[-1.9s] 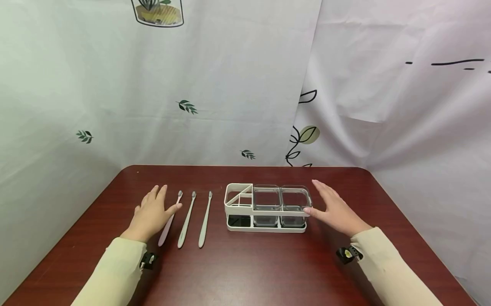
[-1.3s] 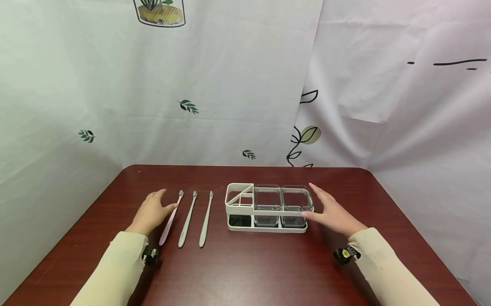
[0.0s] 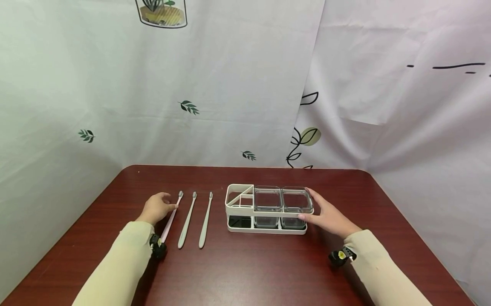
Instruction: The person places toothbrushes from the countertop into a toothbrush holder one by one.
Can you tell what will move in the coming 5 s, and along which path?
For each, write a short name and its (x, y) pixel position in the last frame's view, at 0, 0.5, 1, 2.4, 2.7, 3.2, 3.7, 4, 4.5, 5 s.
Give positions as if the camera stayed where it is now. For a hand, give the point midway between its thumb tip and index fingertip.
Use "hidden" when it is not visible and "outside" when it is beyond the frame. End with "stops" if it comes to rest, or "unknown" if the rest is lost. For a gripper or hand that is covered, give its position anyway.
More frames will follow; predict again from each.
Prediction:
pink toothbrush: (171, 219) (171, 219) (171, 219) (172, 219) (172, 215) (175, 207) (182, 201) (187, 194) (198, 190) (205, 184)
left hand: (166, 203) (168, 204) (168, 206) (170, 208) (170, 205) (172, 196) (178, 185) (181, 177) (192, 173) (196, 167)

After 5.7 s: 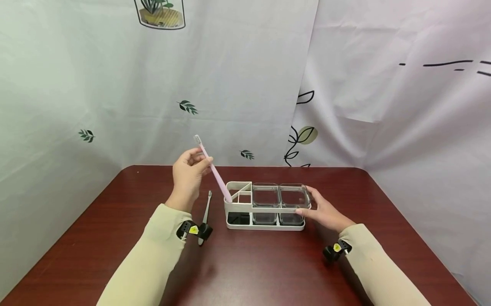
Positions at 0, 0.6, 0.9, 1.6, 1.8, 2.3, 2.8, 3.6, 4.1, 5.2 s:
pink toothbrush: (214, 170) (224, 167) (229, 168) (240, 177) (242, 180) (246, 188) (247, 190) stops
left hand: (203, 153) (214, 152) (220, 155) (234, 165) (237, 168) (244, 176) (245, 180) (247, 185) (249, 186) (245, 183)

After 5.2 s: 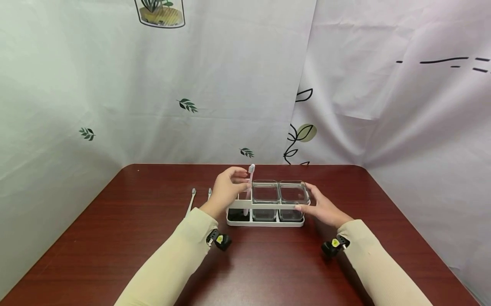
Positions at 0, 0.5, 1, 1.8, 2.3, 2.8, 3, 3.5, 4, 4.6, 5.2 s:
left hand: (245, 180) (231, 174) (212, 172) (189, 178) (184, 184) (184, 190) (185, 192) (186, 198) (187, 200) stops

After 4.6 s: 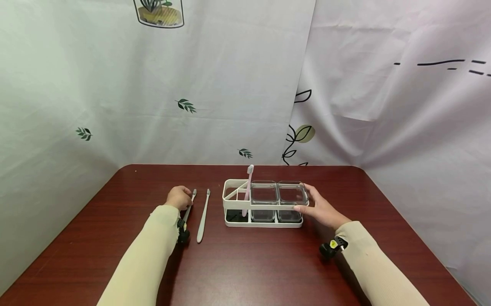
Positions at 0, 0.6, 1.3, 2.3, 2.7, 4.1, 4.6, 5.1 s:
pale gray-green toothbrush: (186, 217) (187, 216) (188, 211) (195, 197) (200, 193) (217, 169) (225, 167) (231, 169)
left hand: (186, 202) (188, 202) (188, 196) (190, 176) (192, 171) (201, 150) (211, 150) (220, 154)

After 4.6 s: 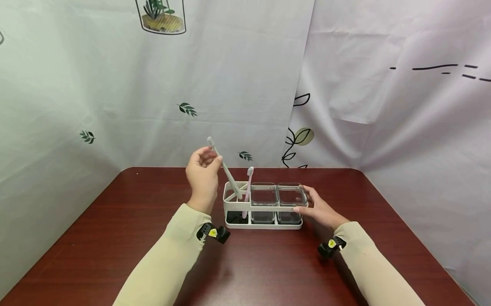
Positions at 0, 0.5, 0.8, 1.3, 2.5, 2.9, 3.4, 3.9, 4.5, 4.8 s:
pale gray-green toothbrush: (226, 168) (232, 171) (235, 174) (238, 180) (239, 192) stops
left hand: (212, 152) (221, 156) (225, 159) (230, 164) (235, 180) (236, 181) (236, 182) (234, 181) (228, 178) (220, 175)

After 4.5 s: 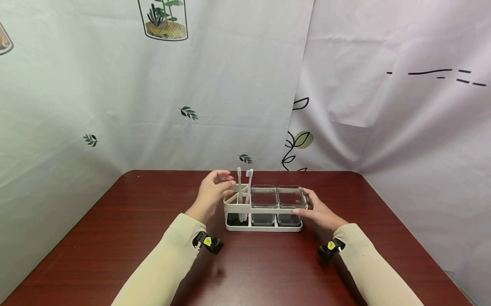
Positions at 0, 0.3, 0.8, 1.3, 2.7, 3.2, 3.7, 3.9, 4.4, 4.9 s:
left hand: (228, 180) (221, 177) (207, 178) (201, 185) (203, 202) (204, 205) (204, 206) (206, 207) (205, 206) (204, 200)

